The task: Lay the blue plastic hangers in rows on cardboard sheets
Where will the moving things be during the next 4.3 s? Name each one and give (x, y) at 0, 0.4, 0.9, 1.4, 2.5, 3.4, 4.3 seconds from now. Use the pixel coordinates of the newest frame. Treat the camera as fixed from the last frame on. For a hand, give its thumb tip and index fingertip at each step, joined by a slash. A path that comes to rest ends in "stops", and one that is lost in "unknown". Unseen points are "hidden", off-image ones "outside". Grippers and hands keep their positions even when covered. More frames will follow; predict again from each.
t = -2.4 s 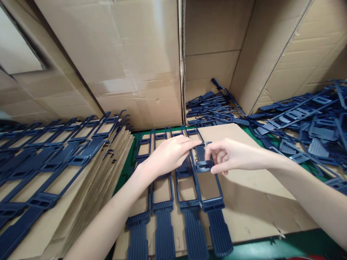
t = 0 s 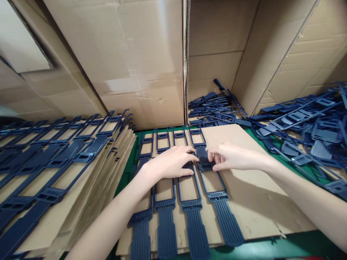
blue plastic hanger: hidden hidden hidden hidden (221, 119) (225, 148) (218, 147)
left hand: (193, 174)/(199, 162) (198, 175)/(201, 154) (198, 175)/(201, 154) (200, 180)/(199, 151) unknown
right hand: (214, 169)/(212, 164) (206, 155)/(204, 151) (205, 160)/(200, 154) (207, 171)/(199, 152) (226, 120)/(224, 120) (223, 137)/(222, 138) (216, 152)/(210, 148)

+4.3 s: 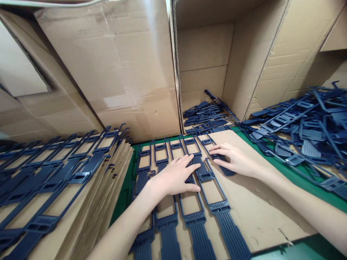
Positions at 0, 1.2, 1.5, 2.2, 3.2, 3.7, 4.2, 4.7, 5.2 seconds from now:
right hand: (214, 160)/(209, 156) (212, 154)/(209, 155) (212, 154)/(209, 156) (211, 154)/(209, 157) (211, 154)/(208, 157) (211, 154)/(208, 157) (211, 154)/(208, 156) (221, 126)/(216, 126) (214, 117)/(212, 118)

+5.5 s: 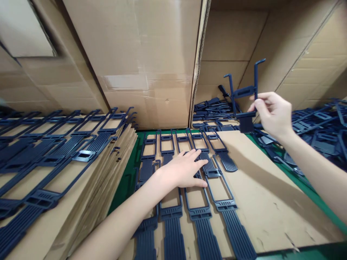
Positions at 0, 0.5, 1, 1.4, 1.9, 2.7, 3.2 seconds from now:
blue plastic hanger: (246, 112) (269, 185) (259, 190) (258, 190) (255, 194) (248, 196) (248, 196)
right hand: (256, 100)/(250, 100) (262, 165)/(261, 169) (253, 172)/(251, 173) (252, 171)/(250, 169) (248, 175)/(244, 167) stops

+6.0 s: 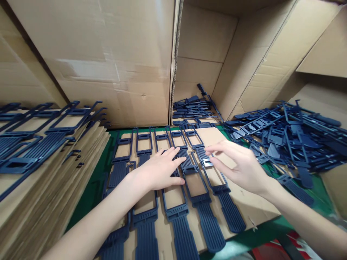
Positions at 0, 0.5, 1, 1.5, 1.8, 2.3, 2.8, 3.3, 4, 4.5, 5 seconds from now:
left hand: (185, 183)/(185, 160) (187, 190)/(195, 168) (187, 191)/(195, 169) (187, 190)/(194, 169) (187, 190)/(194, 169) (188, 191)/(194, 169) (189, 183)/(191, 159) (188, 178)/(187, 156) stops
right hand: (215, 162)/(207, 156) (205, 172)/(197, 163) (203, 165)/(196, 154) (204, 158)/(198, 148) (200, 153)/(193, 144) (202, 156)/(194, 147) (197, 137)/(195, 135) (186, 134)/(189, 135) (186, 132)/(186, 134) (209, 125)/(205, 123) (208, 126)/(207, 125)

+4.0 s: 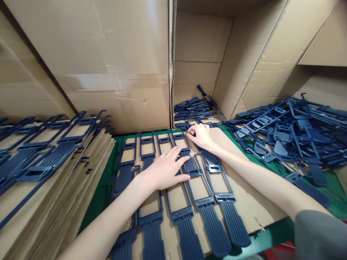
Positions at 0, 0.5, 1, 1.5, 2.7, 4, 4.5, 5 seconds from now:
blue plastic hanger: hidden (205, 126) (205, 126) (199, 126) (202, 125) (226, 130) (218, 144) (216, 143)
right hand: (188, 133)/(189, 135) (211, 125)/(208, 123) (211, 126)/(209, 125) (201, 127)/(199, 123) (204, 123)/(201, 123) (217, 124)/(212, 124) (215, 137)/(213, 136) (212, 133)/(209, 133)

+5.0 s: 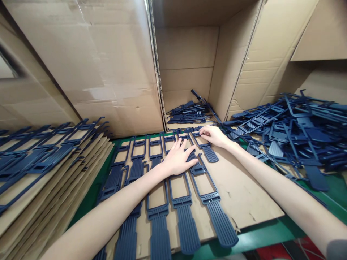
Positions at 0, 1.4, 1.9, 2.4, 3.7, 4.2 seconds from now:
blue plastic hanger: hidden (229, 129) (227, 132) (223, 124) (222, 118) (237, 151)
right hand: (203, 135)/(201, 136) (225, 122)/(223, 122) (220, 128)/(216, 124) (222, 129)/(218, 122) (250, 109)/(246, 104) (226, 132)/(222, 136)

